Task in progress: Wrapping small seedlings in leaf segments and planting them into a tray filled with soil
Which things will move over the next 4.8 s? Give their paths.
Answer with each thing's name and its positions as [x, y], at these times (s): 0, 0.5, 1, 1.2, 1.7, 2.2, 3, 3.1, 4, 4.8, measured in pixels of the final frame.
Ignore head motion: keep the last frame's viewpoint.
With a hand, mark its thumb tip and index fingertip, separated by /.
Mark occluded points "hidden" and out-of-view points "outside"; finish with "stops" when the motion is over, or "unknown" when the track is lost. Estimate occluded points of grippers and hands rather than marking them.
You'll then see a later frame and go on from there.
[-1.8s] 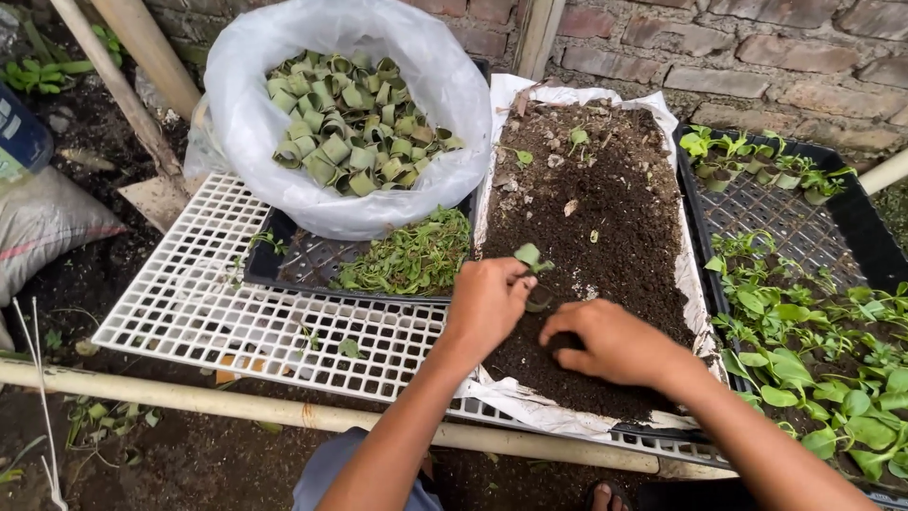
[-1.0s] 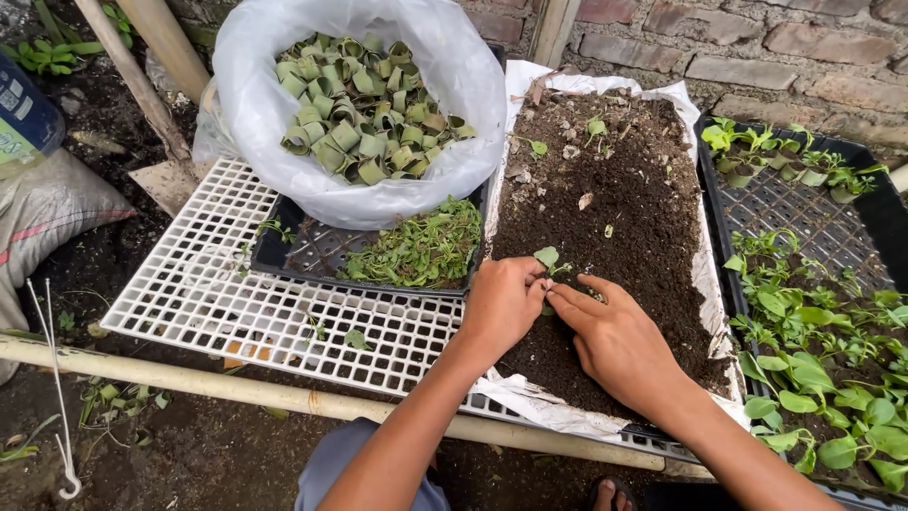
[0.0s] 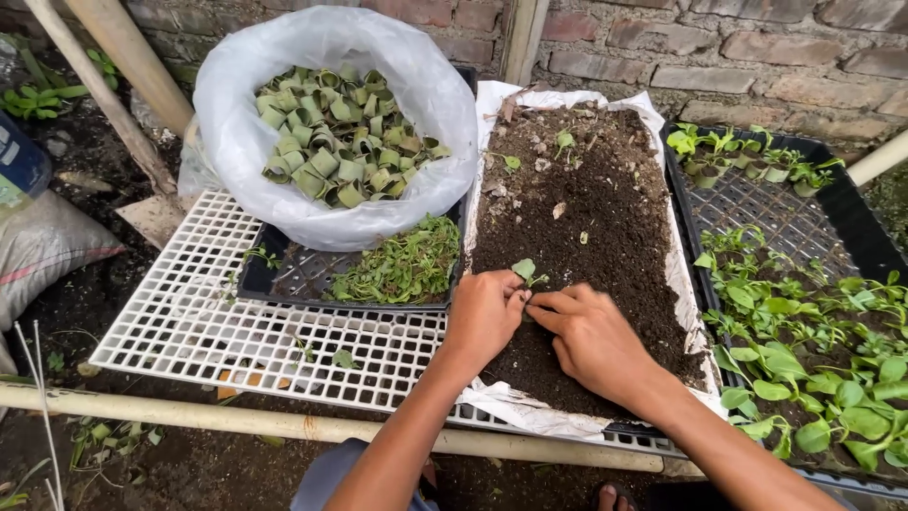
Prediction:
seedling in a leaf ring pot: [528, 278] [544, 284] [649, 274] [786, 205] [784, 258] hidden hidden hidden hidden hidden
left hand: [523, 298]/[529, 297] [537, 293]/[541, 285] [554, 321]/[547, 298] [552, 319]/[545, 294] [550, 319]/[547, 295] [553, 313]/[570, 302] [564, 346]/[562, 298] [566, 334]/[573, 269] [336, 250]/[340, 239] [289, 235]/[284, 225]
right hand: [570, 336]/[532, 319] [553, 334]/[547, 291] [652, 301]/[651, 271] [775, 227]/[776, 205] [811, 277]/[774, 262] [629, 304]/[623, 289] [376, 142]/[350, 140] [349, 145]/[359, 163] [560, 342]/[561, 342] [551, 344]/[537, 321]

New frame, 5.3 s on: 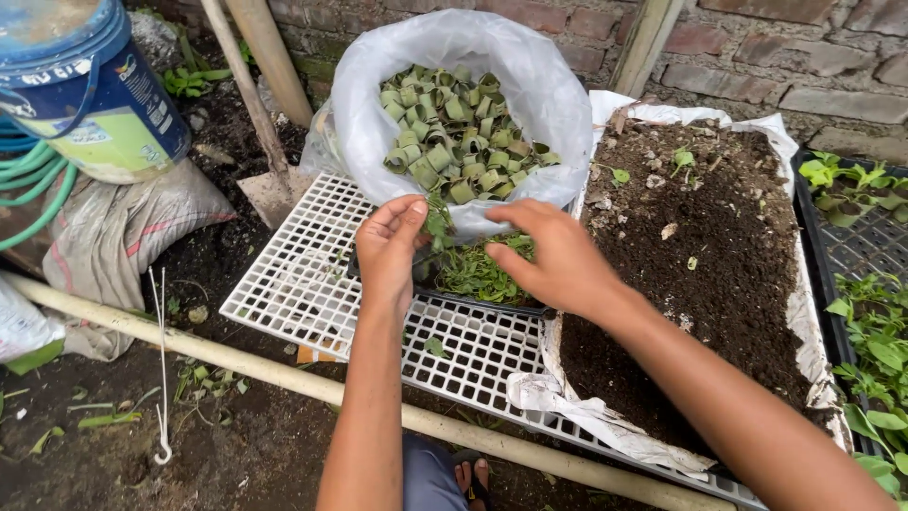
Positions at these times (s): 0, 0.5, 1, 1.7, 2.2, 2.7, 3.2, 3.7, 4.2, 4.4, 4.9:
small leafy seedling: [437, 223] [467, 205] [512, 206] [556, 231] [664, 252] [615, 248] [613, 245] [593, 248] stops
left hand: [424, 204]/[423, 198] [454, 225]/[440, 184] [413, 214]/[419, 203] [584, 251]/[576, 191] [650, 289]/[643, 297] [621, 264]/[628, 273] [621, 260]/[626, 260] [598, 261]/[604, 258] [601, 261]/[607, 262] [610, 258]/[604, 291] [607, 258]/[581, 299]
right hand: [493, 248]/[482, 222] [481, 209]/[467, 195] [516, 214]/[503, 203] [571, 221]/[559, 214] [676, 253]/[680, 246] [688, 360]/[685, 311] [649, 408]/[673, 369] [657, 406]/[676, 374] [681, 400]/[683, 393] [725, 360]/[711, 355] [748, 306]/[734, 273]

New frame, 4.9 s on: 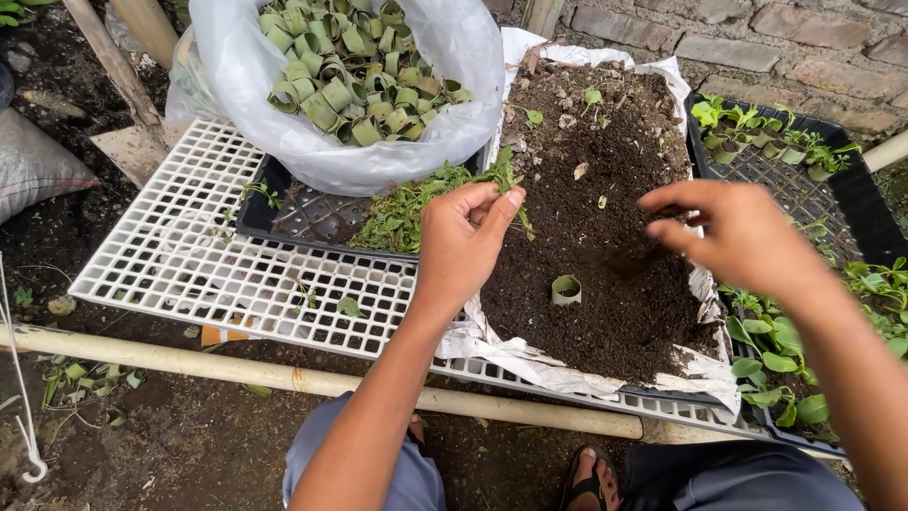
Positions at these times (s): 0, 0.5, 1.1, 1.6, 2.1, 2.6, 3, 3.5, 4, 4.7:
rolled green leaf ring: [566, 290] [547, 261] [546, 262] [546, 268] [553, 276] [553, 276] [553, 276] [553, 276] [548, 283] [542, 237]
small leafy seedling: [508, 180] [507, 179] [518, 178] [526, 193] [557, 226] [559, 239] [554, 235] [553, 238] [554, 243] [525, 201]
left hand: [520, 192]/[495, 237] [514, 195]/[520, 201] [522, 194]/[527, 200] [526, 220]/[532, 231] [548, 243]/[551, 252] [549, 257]/[553, 264] [541, 253]/[544, 265] [542, 255]/[542, 268] [542, 260]/[539, 279] [524, 217]/[529, 215]
right hand: [650, 234]/[638, 205] [543, 275]/[529, 248] [554, 279]/[552, 258] [572, 278]/[565, 273] [577, 289]/[585, 265] [585, 302]/[578, 304] [573, 274]/[561, 252] [601, 262]/[570, 239] [586, 302]/[558, 288] [556, 314]/[551, 285]

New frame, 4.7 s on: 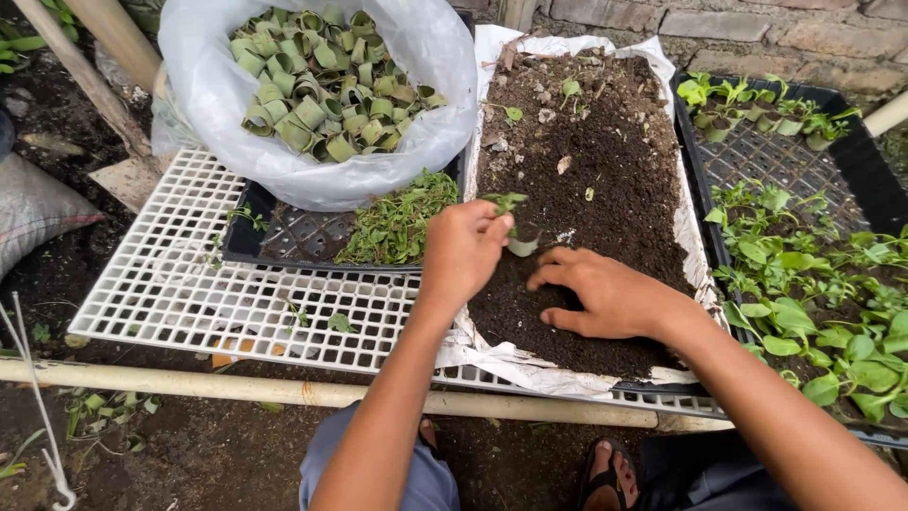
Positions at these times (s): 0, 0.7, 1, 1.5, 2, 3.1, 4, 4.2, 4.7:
rolled green leaf ring: [522, 243] [543, 271] hidden hidden hidden hidden hidden hidden [550, 268]
small leafy seedling: [505, 206] [539, 225] [534, 226] [537, 229] [550, 246] [537, 238] [536, 246] [537, 249] [544, 245]
left hand: [506, 222]/[511, 220] [533, 246]/[531, 244] [534, 246]/[529, 246] [532, 246]/[530, 241] [544, 258]/[544, 240] [531, 253]/[533, 236] [529, 250]/[529, 232] [530, 254]/[530, 235] [535, 253]/[537, 234]
right hand: [543, 319]/[539, 289] [567, 262]/[555, 237] [595, 256]/[578, 210] [576, 307]/[540, 257] [586, 305]/[557, 258] [577, 267]/[564, 243] [575, 302]/[545, 264] [583, 298]/[551, 264] [575, 284]/[574, 245]

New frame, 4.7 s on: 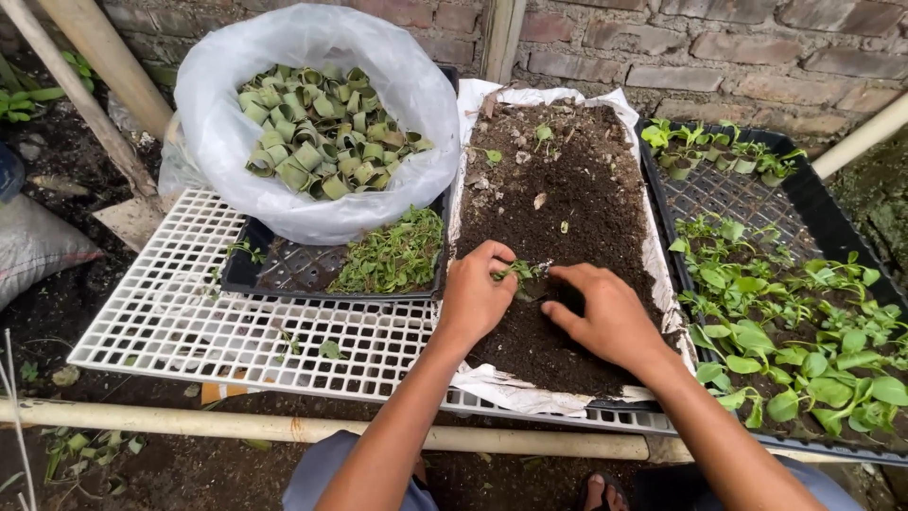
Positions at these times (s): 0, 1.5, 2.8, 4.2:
small leafy seedling: [522, 271] [758, 231] hidden hidden
left hand: [514, 279]/[516, 261] [557, 303]/[559, 269] [547, 349]/[555, 280] [355, 253]/[353, 244]
right hand: [552, 307]/[551, 271] [761, 249]/[767, 246] [351, 98]/[348, 81] [551, 312]/[542, 292]

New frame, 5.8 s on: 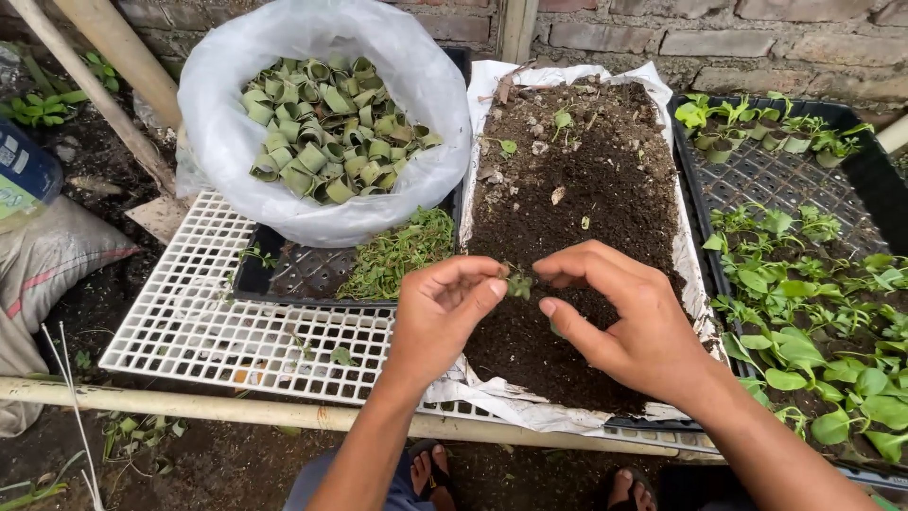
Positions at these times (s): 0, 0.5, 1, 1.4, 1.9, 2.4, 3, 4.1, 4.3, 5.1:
small thin-stemmed seedling: [518, 282] [532, 305] [435, 267] [319, 232] [455, 279] [646, 173] [694, 169] [645, 212] [599, 235] [506, 289]
small thin-stemmed seedling: hidden hidden hidden hidden hidden hidden [378, 220] [298, 216] [314, 215] [458, 284]
left hand: [505, 287]/[508, 272] [524, 293]/[528, 277] [425, 252]/[425, 241] [307, 218]/[301, 204] [460, 260]/[453, 244] [389, 225]/[394, 219] [365, 228]/[373, 224] [287, 218]/[289, 223] [315, 223]/[312, 233] [449, 292]/[454, 293]
right hand: [544, 304]/[538, 274] [545, 295]/[530, 280] [557, 314]/[532, 296] [408, 240]/[371, 201] [446, 262]/[430, 236] [652, 145]/[651, 120] [715, 141]/[723, 114] [656, 190]/[663, 148] [617, 219]/[618, 187] [503, 271]/[493, 254]

